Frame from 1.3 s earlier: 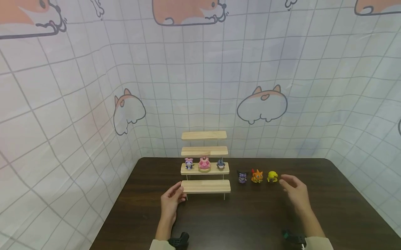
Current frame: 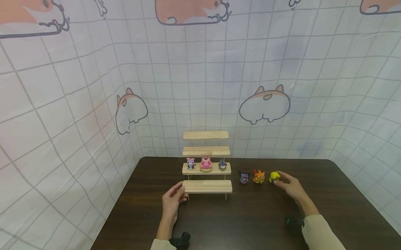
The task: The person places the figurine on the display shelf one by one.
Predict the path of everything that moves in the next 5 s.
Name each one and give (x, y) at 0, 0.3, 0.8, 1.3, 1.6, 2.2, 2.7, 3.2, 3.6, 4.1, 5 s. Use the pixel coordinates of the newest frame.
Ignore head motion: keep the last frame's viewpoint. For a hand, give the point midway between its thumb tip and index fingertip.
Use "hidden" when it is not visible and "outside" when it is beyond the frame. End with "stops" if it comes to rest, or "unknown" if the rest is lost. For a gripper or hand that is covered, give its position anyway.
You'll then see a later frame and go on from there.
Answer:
yellow figurine: (274, 177) (274, 177) (273, 177) (275, 177) (275, 178) (277, 181) (273, 182) (265, 184) (255, 184) (241, 184) (212, 183)
right hand: (272, 174) (271, 174) (271, 174) (271, 174) (272, 175) (273, 177) (270, 178) (262, 179) (253, 181) (238, 181) (210, 180)

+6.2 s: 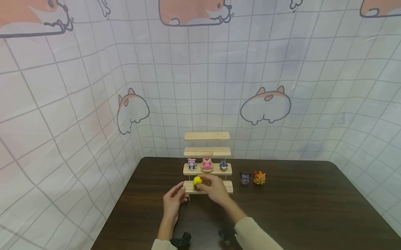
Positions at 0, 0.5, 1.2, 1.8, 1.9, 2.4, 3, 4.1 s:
right hand: (196, 178) (195, 179) (193, 180) (193, 180) (193, 180) (198, 181) (211, 183) (253, 171)

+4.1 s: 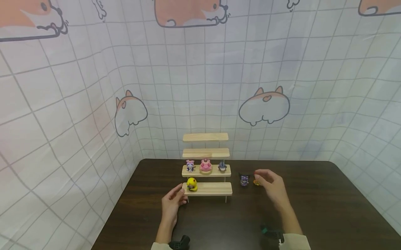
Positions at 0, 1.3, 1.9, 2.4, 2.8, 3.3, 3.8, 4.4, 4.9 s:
orange figurine with red tail: (256, 182) (260, 179) (258, 181) (258, 181) (258, 182) (259, 181) (260, 175) (255, 172) (244, 180)
right hand: (252, 172) (259, 176) (255, 179) (256, 178) (256, 177) (258, 176) (259, 170) (255, 167) (244, 175)

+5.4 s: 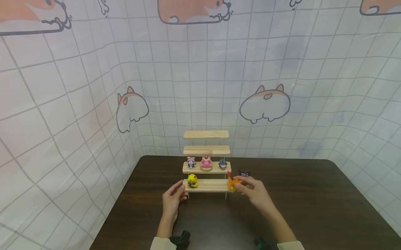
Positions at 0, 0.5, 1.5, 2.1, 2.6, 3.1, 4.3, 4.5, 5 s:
orange figurine with red tail: (233, 184) (223, 187) (211, 184) (209, 182) (208, 182) stops
right hand: (232, 179) (222, 182) (211, 177) (207, 175) (206, 175) (205, 174) (221, 178) (229, 180) (246, 179)

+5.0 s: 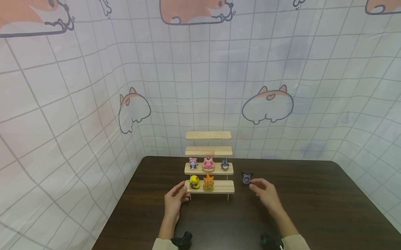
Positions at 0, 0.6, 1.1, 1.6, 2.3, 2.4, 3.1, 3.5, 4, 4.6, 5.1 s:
right hand: (248, 180) (249, 177) (246, 175) (245, 175) (244, 175) (245, 175) (246, 176) (246, 178) (245, 181) (242, 178) (236, 176)

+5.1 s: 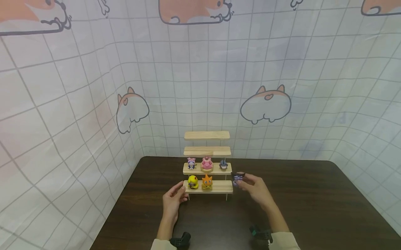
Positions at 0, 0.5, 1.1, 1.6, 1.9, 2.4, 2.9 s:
purple figurine with black ears: (238, 179) (230, 181) (226, 182) stops
right hand: (235, 176) (228, 177) (224, 179) stops

